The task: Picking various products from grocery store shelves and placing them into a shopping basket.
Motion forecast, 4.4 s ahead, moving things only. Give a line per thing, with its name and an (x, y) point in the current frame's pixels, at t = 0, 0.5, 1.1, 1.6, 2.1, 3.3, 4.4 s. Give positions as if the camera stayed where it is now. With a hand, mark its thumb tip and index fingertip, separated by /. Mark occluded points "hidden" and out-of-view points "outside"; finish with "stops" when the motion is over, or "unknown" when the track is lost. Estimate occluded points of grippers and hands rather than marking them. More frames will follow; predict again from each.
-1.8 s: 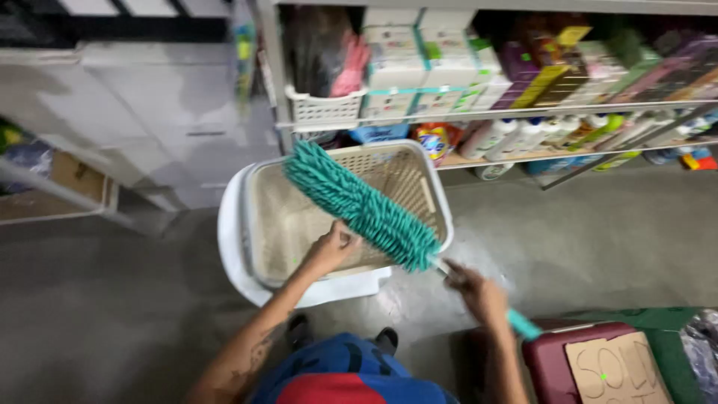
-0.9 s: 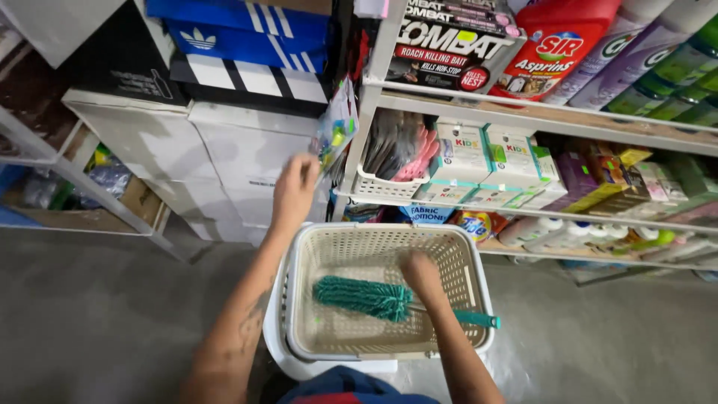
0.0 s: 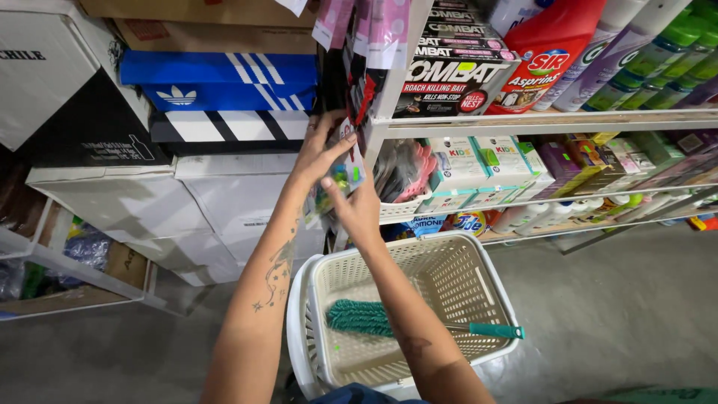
white toothbrush pack: (340, 180) (335, 187) (335, 194) (343, 194) (378, 205) (372, 279) (412, 299)
bunch of red and white Olay mask packets: hidden hidden hidden hidden hidden (347, 258) (401, 298)
left hand: (352, 137)/(342, 113) (352, 106)/(341, 102) (342, 107)/(346, 105) (354, 102)/(347, 106) (411, 117)/(400, 123) (388, 230)/(393, 227) (434, 253)/(436, 258)
right hand: (327, 180)/(352, 156) (353, 172)/(351, 168) (354, 174)/(354, 173) (356, 171)/(357, 164) (408, 181)/(406, 177) (407, 246)/(399, 237) (445, 256)/(440, 249)

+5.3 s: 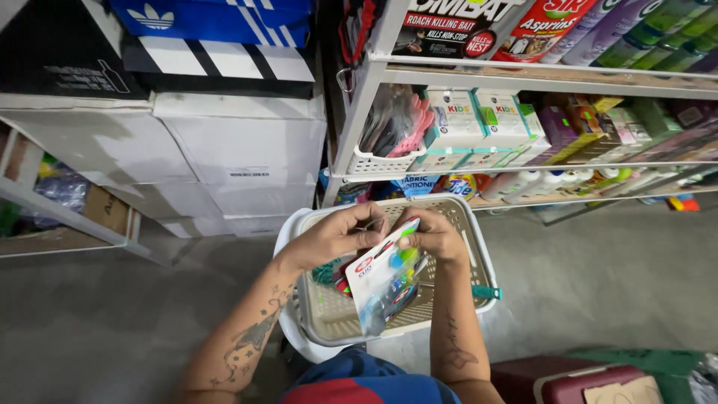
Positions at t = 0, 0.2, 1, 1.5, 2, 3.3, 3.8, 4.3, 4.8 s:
white toothbrush pack: (385, 277) (388, 278) (412, 220) (411, 333) (375, 275) (395, 272) (413, 248) (411, 256) (408, 255)
bunch of red and white Olay mask packets: (343, 281) (346, 280) (376, 207) (402, 273) (403, 281) (371, 225) (398, 194) (390, 205) (389, 205)
left hand: (382, 243)/(383, 240) (389, 233)/(387, 224) (407, 230)/(391, 210) (374, 229)/(376, 233) (367, 228)/(370, 215) (385, 245)/(383, 229) (390, 228)/(376, 197) (396, 230)/(370, 197) (389, 230)/(362, 212)
right hand: (402, 242)/(404, 235) (409, 238)/(409, 230) (445, 228)/(453, 212) (419, 261)/(409, 248) (391, 243)/(400, 237) (429, 227)/(439, 219) (441, 217)/(454, 211) (442, 224)/(458, 218) (445, 224)/(457, 216)

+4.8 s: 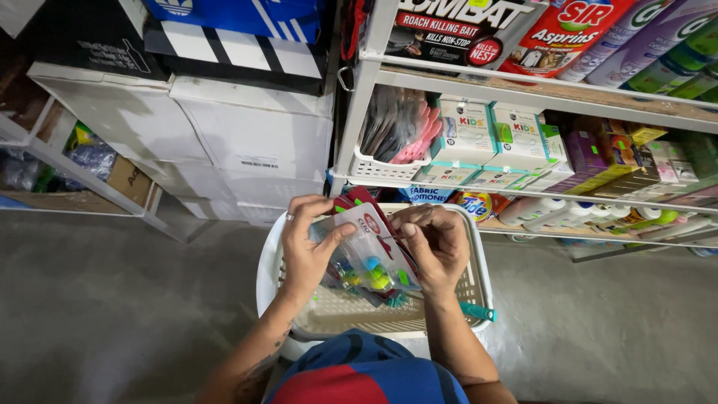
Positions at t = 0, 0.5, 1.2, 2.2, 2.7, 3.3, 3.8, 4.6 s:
white toothbrush pack: (366, 254) (362, 263) (364, 249) (373, 290) (372, 290) (375, 271) (361, 220) (368, 233)
bunch of red and white Olay mask packets: (353, 200) (346, 211) (338, 212) (387, 262) (386, 260) (382, 241) (379, 226) (378, 246)
thin metal wire hook: hidden hidden hidden (432, 309) (419, 300) hidden hidden (380, 209)
left hand: (353, 226)/(328, 204) (355, 232)/(358, 213) (350, 226)/(348, 214) (361, 302)/(384, 271) (366, 301)/(375, 276) (367, 247)/(368, 237) (372, 232)/(341, 197) (370, 233)/(370, 219)
right hand: (407, 228)/(420, 222) (399, 240)/(411, 237) (410, 236)/(413, 228) (415, 278)/(418, 283) (406, 281)/(411, 281) (395, 250)/(398, 244) (387, 203)/(395, 197) (388, 197)/(390, 200)

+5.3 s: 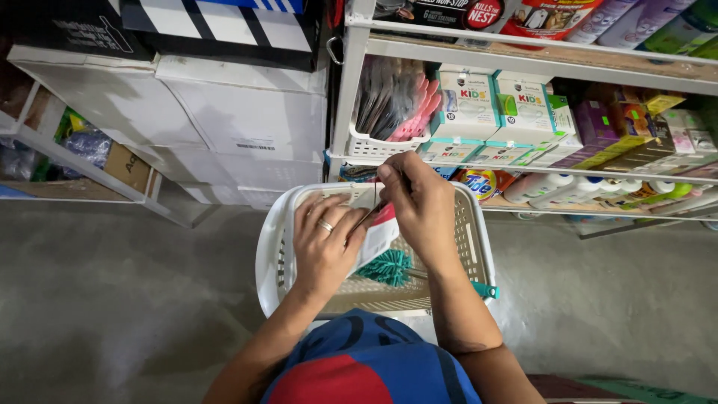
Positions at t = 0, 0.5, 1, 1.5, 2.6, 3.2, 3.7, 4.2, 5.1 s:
white toothbrush pack: (363, 215) (357, 212) (351, 223) (360, 220) (345, 208) (347, 205) (351, 213) (343, 214) hidden
bunch of red and white Olay mask packets: (378, 233) (370, 214) (365, 241) (368, 229) (355, 213) (359, 216) (358, 230) (352, 223) (335, 209)
thin metal wire hook: (376, 191) (370, 192) (365, 193) hidden (356, 186) (358, 189) (360, 190) hidden hidden
left hand: (362, 221)/(360, 209) (353, 214)/(352, 201) (361, 217)/(353, 210) (361, 227)/(357, 215) (347, 210)/(343, 193) (349, 211)/(347, 200) (352, 219)/(351, 201) (344, 213)/(345, 205) (321, 186)/(318, 181)
right hand: (382, 170)/(387, 171) (381, 169)/(390, 171) (376, 162)/(375, 171) (372, 178)/(377, 181) (372, 159)/(371, 182) (368, 156)/(368, 175) (371, 163)/(381, 181) (365, 184)/(372, 190) (408, 108)/(402, 115)

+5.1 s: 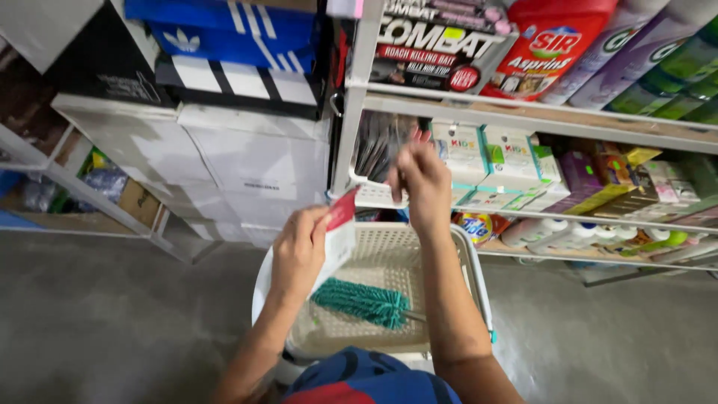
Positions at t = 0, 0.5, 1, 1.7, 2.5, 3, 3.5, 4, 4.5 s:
teal microfiber duster: (372, 304) (372, 304) (372, 304) (372, 304) (372, 304) (382, 287) (383, 257) (265, 219) (301, 218)
white toothbrush pack: hidden hidden hidden (358, 289) (340, 279) (303, 255) (239, 239) (246, 264) (214, 229)
bunch of red and white Olay mask packets: (337, 238) (342, 255) (338, 257) (334, 283) (309, 275) (260, 241) (188, 251) (192, 232) (263, 222)
left hand: (325, 217)/(322, 212) (332, 231)/(327, 226) (328, 226)/(319, 220) (323, 215)/(324, 202) (298, 241)/(318, 244) (281, 239)/(285, 246) (206, 235)/(206, 229) (206, 217)/(208, 215) (172, 226)/(172, 212)
right hand: (403, 153)/(399, 159) (385, 99)/(377, 106) (394, 213)/(363, 173) (350, 267)/(337, 268) (350, 269)/(350, 265) (402, 314)/(412, 300) (451, 302)/(453, 292) (371, 292)/(374, 276) (374, 269)/(378, 258)

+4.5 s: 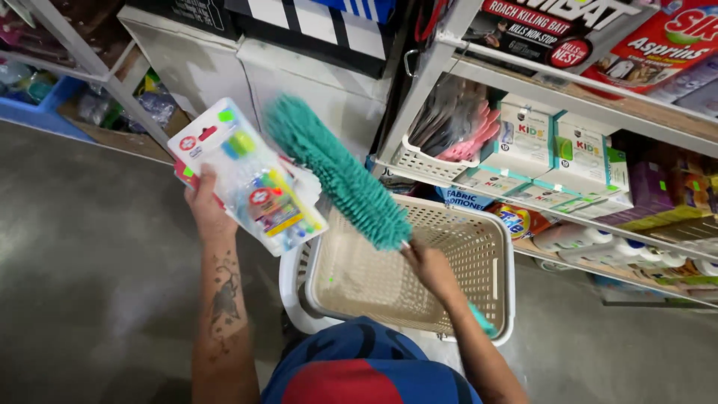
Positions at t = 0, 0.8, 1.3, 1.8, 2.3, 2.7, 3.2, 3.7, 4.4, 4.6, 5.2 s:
teal microfiber duster: (348, 185) (361, 216) (370, 179) (370, 235) (428, 276) (399, 281) (410, 273) stops
white toothbrush pack: (249, 177) (253, 195) (281, 188) (230, 147) (243, 164) (352, 233) (363, 263) (360, 268) (365, 257) (346, 245) (347, 241)
bunch of red and white Olay mask packets: (298, 180) (294, 197) (222, 142) (166, 142) (167, 137) (317, 188) (330, 226) (381, 238) (396, 232) (401, 248) (423, 249)
left hand: (209, 167)/(209, 152) (223, 170)/(229, 151) (249, 161)/(250, 159) (202, 146)/(197, 135) (205, 154)/(201, 141) (335, 202)/(337, 207) (345, 230)/(344, 233) (339, 244)/(338, 245) (343, 232)/(349, 227) (323, 222)/(332, 219) (345, 244)/(339, 234)
right hand: (402, 248)/(407, 238) (431, 269)/(432, 256) (451, 260)/(454, 243) (477, 289)/(476, 274) (504, 308)/(515, 308) (402, 282)/(411, 277) (392, 260)/(373, 265) (390, 266)/(379, 264) (382, 274)/(383, 261) (398, 275)/(399, 264) (422, 275)/(428, 258)

